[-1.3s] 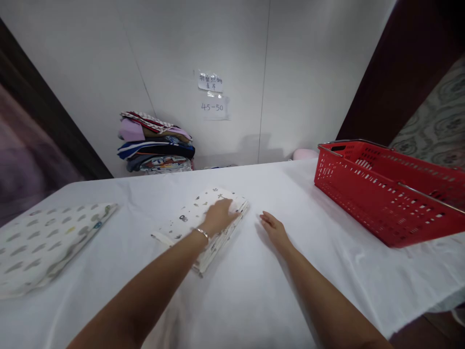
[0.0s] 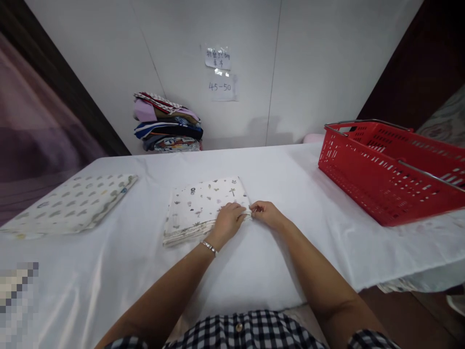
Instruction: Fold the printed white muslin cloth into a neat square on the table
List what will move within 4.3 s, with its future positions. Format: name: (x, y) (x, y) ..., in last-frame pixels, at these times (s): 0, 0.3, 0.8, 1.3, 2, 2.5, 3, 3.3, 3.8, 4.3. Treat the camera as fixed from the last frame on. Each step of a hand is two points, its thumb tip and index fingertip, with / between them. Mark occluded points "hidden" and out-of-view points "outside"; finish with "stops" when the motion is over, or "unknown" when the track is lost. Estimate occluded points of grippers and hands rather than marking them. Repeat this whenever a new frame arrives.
left hand: (245, 215)/(247, 212) (246, 215)/(248, 212) (247, 214)/(248, 212) (246, 216)/(250, 211) (249, 215)/(252, 214) (249, 215)/(251, 214) (247, 210)/(252, 212) (242, 214)/(249, 216) (248, 215)/(249, 219) (248, 218)/(252, 220)

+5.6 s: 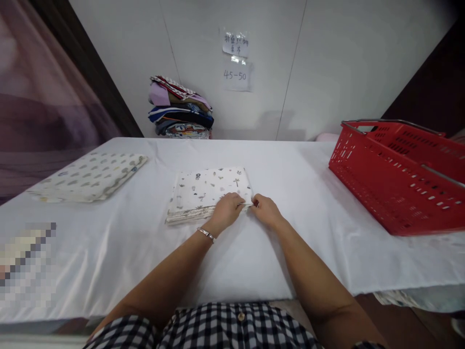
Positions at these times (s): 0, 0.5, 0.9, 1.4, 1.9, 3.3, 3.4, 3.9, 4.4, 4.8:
left hand: (244, 204)/(246, 206) (244, 203)/(244, 207) (241, 206)/(241, 208) (221, 207)/(226, 208) (221, 209)/(226, 209) (171, 224)/(166, 219) (173, 225)/(169, 218) (170, 223)/(167, 216) (168, 224)/(169, 220) (165, 223)/(168, 220)

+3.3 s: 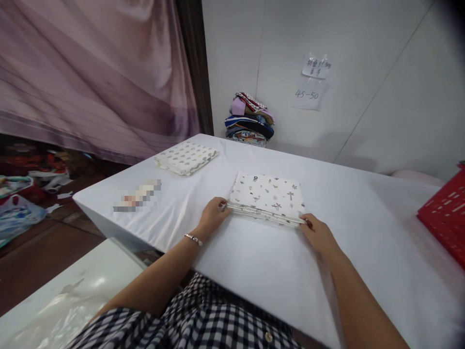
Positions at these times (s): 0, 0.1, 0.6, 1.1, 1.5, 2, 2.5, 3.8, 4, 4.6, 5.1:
left hand: (230, 209)/(226, 203) (230, 210)/(228, 204) (229, 208)/(228, 202) (228, 208)/(228, 205) (226, 206)/(228, 205) (231, 200)/(229, 203) (231, 203)/(227, 205) (257, 210)/(260, 208) (257, 210)/(260, 209) (258, 209)/(258, 211) (260, 208)/(258, 212)
right hand: (303, 225)/(299, 221) (303, 225)/(300, 221) (303, 225)/(300, 221) (303, 225)/(300, 221) (303, 225)/(300, 222) (303, 225)/(300, 221) (303, 225)/(300, 221) (291, 219)/(287, 215) (289, 219)/(285, 215) stops

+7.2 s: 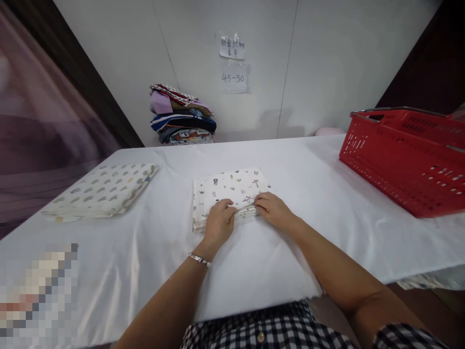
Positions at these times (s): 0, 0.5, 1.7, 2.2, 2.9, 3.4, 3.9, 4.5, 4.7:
left hand: (231, 212)/(238, 213) (234, 211)/(236, 214) (231, 213)/(234, 216) (237, 215)/(238, 210) (238, 218)/(239, 217) (237, 216)/(234, 220) (195, 209)/(193, 219) (198, 219)/(193, 225) (199, 219)/(193, 225)

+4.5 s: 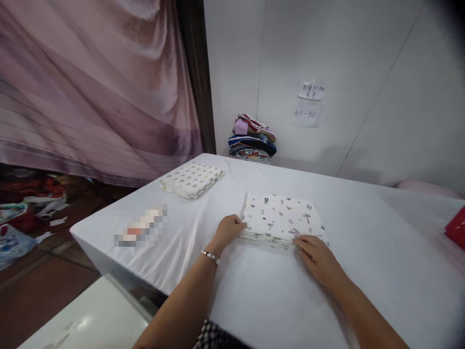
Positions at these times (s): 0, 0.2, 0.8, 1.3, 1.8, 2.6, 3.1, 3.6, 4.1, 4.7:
left hand: (245, 226)/(240, 229) (245, 226)/(240, 230) (244, 223)/(241, 217) (245, 222)/(241, 216) (259, 222)/(255, 210) (293, 249)/(296, 233) (291, 249)/(296, 237) (313, 253)/(323, 244) (293, 249)/(301, 240) (247, 214)/(241, 206)
right hand: (302, 250)/(292, 243) (303, 250)/(292, 243) (328, 233)/(325, 227) (325, 234)/(324, 240) (332, 251)/(328, 245) (327, 249)/(324, 247) (330, 253)/(326, 251) (328, 254)/(326, 236) (329, 258)/(320, 243) (317, 234)/(320, 227)

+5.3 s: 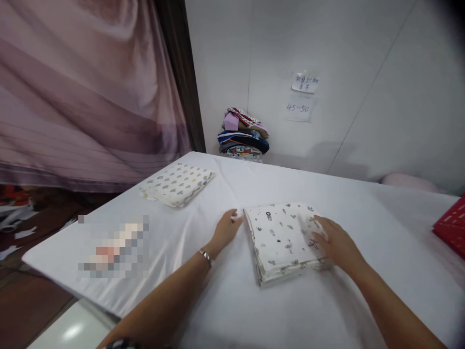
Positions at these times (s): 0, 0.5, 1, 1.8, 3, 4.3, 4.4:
folded white muslin cloth with small prints: (286, 239) (288, 238) (277, 213) (279, 222) stops
left hand: (244, 218)/(238, 211) (253, 210)/(249, 205) (251, 202)/(241, 191) (246, 226)/(244, 211) (262, 233)/(261, 236) (259, 238)/(261, 237) (259, 239)/(262, 237)
right hand: (319, 230)/(318, 215) (310, 220)/(313, 218) unknown

